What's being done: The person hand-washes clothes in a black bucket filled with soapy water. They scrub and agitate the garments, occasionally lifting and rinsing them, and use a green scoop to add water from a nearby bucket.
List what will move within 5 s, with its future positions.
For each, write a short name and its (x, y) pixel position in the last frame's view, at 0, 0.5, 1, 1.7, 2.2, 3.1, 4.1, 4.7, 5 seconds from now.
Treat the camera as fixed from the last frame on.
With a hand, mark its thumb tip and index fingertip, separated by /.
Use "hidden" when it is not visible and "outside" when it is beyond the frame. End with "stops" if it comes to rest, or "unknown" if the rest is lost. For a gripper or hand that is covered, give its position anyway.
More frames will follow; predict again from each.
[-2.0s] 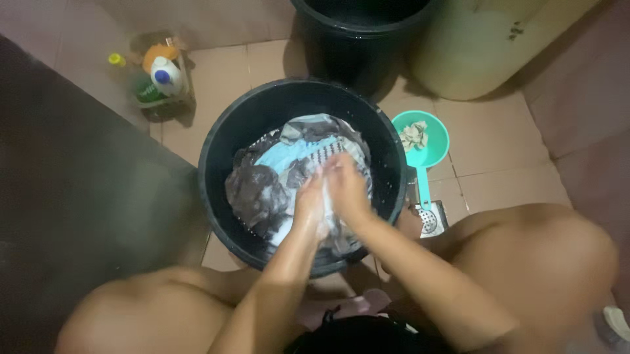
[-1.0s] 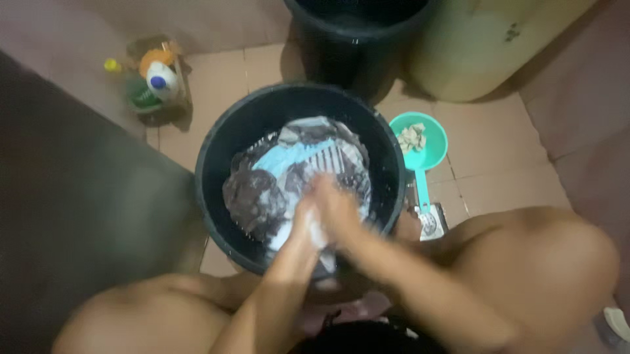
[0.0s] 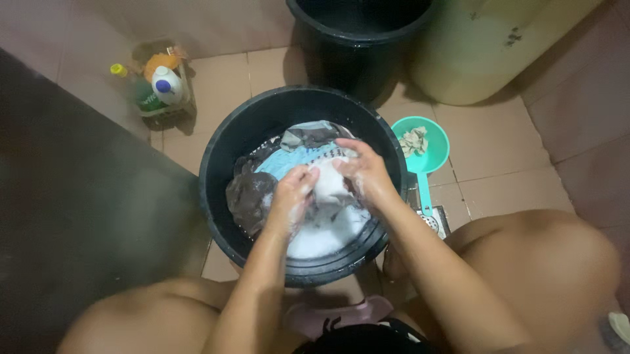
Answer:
white and gray sock: (330, 186) (321, 218) (336, 175) (319, 220) (325, 188) (320, 187) (327, 218) (333, 205) (332, 187)
left hand: (315, 170)/(321, 174) (320, 179)/(336, 178) (321, 179)/(334, 172) (319, 181)/(338, 189) (317, 182)/(332, 183) (314, 187)/(329, 184) (321, 185)/(337, 184) (314, 180)/(327, 182) (298, 160)/(314, 166)
right hand: (335, 164)/(336, 143) (322, 180)/(320, 171) (343, 157)/(342, 128) (324, 180)/(315, 175) (307, 204)/(307, 188) (303, 211)/(300, 203) (328, 177)/(322, 172) (344, 171)/(344, 164) (348, 151)/(354, 153)

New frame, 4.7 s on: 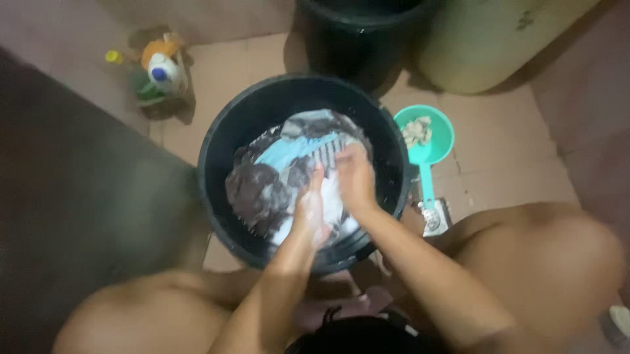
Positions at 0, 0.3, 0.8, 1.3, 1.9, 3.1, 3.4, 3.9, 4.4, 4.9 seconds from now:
white and gray sock: (332, 202) (331, 184) (315, 213) (295, 166) (292, 190) (330, 212) (323, 226) (324, 224) (324, 200) (318, 222)
left hand: (313, 176)/(326, 178) (296, 156)/(312, 162) (312, 174)/(330, 173) (272, 144)/(283, 142) (275, 193)/(279, 189) (318, 184)/(329, 187) (316, 186)/(326, 191) (318, 183)/(325, 190) (313, 184)/(323, 185) (319, 185)/(330, 185)
right hand: (343, 167)/(343, 160) (347, 147)/(353, 149) (315, 175)/(317, 165) (337, 194)/(339, 193) (339, 211)/(337, 218) (327, 174)/(322, 175) (319, 188)/(319, 182) (317, 190)/(317, 182) (311, 200)/(310, 182) (315, 191)/(318, 180)

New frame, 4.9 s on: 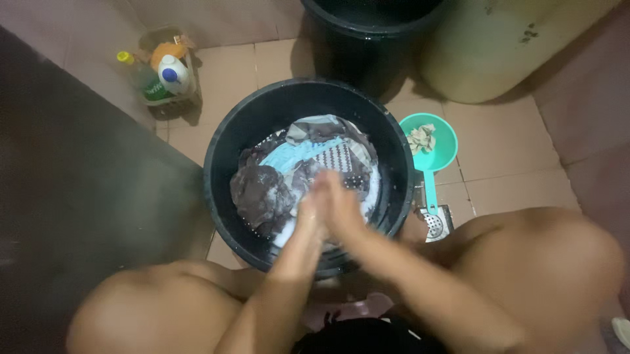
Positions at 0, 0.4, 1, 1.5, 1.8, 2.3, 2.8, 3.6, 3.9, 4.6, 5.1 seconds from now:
white and gray sock: (323, 218) (327, 183) (336, 186) (317, 176) (309, 186) (311, 186) (313, 165) (317, 161) (329, 164) (315, 189) (291, 174)
left hand: (324, 182)/(336, 183) (319, 167)/(325, 159) (321, 184)/(334, 179) (302, 152)/(311, 151) (294, 169)/(301, 165) (296, 172)/(303, 170) (306, 145)/(315, 147) (310, 140)/(318, 141) (317, 148)/(324, 147) (307, 153)/(324, 153) (259, 157)/(276, 154)
right hand: (322, 187)/(324, 176) (348, 164)/(336, 166) (330, 172)/(316, 173) (350, 155)/(348, 147) (354, 236)/(338, 216) (428, 197)/(425, 181) (466, 235)/(468, 225) (415, 236)/(418, 232) (353, 141)/(349, 151) (312, 151)/(315, 145) (341, 227)/(343, 228)

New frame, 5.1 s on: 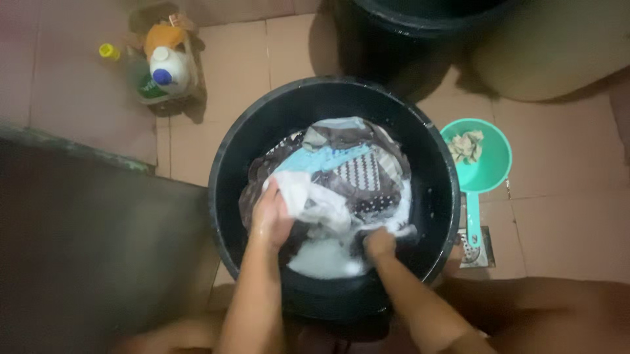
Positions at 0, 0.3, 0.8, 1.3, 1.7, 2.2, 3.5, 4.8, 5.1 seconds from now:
white and gray sock: (310, 200) (307, 198) (349, 219) (367, 258) (368, 252) (370, 259) (362, 253) (349, 233) (358, 238)
left hand: (272, 179)/(293, 173) (291, 191)/(309, 189) (339, 183)/(353, 189) (364, 199)/(377, 200) (363, 202)/(374, 208) (358, 200)/(373, 203) (352, 211)/(367, 212) (347, 203)/(359, 201) (361, 228)/(370, 225)
right hand: (363, 245)/(366, 244) (345, 194)/(330, 197) (345, 197)/(361, 194) (362, 222)/(363, 205) (367, 202)/(366, 192) (358, 221)/(364, 201) (368, 220)/(365, 206) (355, 219)/(354, 200) (371, 197)/(364, 187)

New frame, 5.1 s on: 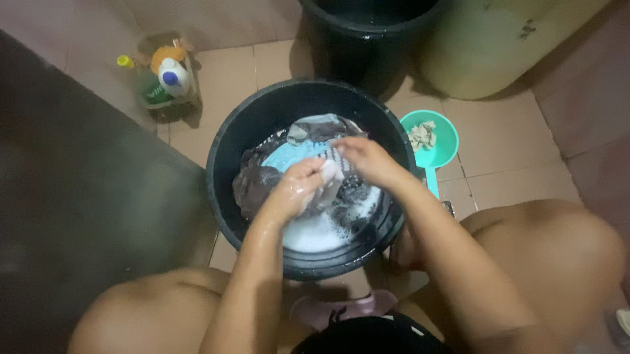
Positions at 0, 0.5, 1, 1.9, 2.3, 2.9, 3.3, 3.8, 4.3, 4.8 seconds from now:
white and gray sock: (328, 182) (336, 190) (310, 179) (315, 155) (308, 180) (332, 185) (317, 169) (329, 188) (333, 161) (320, 176)
left hand: (329, 173)/(336, 173) (323, 185)/(333, 176) (311, 150)/(333, 153) (299, 149)/(307, 135) (295, 159)/(320, 156) (315, 164)/(328, 158) (293, 146)/(305, 146) (325, 168)/(341, 173) (311, 146)/(324, 131) (307, 150)/(318, 153)
right hand: (337, 156)/(333, 153) (333, 162)/(331, 164) (316, 175)/(313, 167) (343, 167)/(328, 171) (316, 165)/(309, 162) (331, 158)/(332, 167) (345, 148)/(338, 149) (316, 180)/(313, 174) (359, 135)/(333, 144) (329, 157)/(330, 152)

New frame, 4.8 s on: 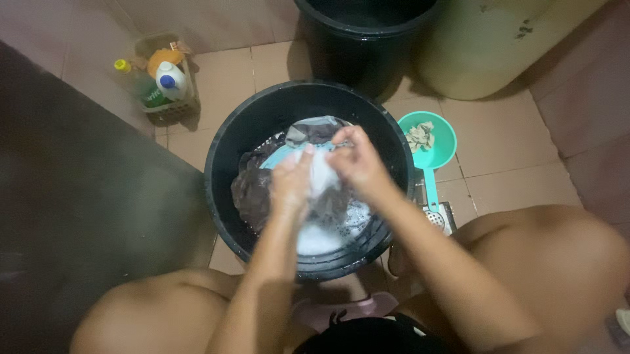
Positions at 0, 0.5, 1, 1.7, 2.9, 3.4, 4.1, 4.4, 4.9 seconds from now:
white and gray sock: (321, 177) (320, 196) (322, 153) (328, 176) (340, 153) (352, 169) (328, 182) (323, 182) (327, 189)
left hand: (308, 151)/(318, 154) (323, 162)/(336, 164) (305, 146)/(316, 127) (333, 166)/(346, 165) (314, 152)/(323, 145) (335, 162)/(343, 164) (313, 149)/(330, 146) (309, 152)/(319, 154) (320, 172)/(334, 177)
right hand: (330, 158)/(331, 153) (322, 171)/(324, 156) (356, 139)/(337, 150) (326, 182)/(330, 176) (349, 132)/(342, 132) (376, 116)/(372, 114) (352, 142)/(330, 160) (329, 165)/(333, 159) (325, 173)/(322, 164)

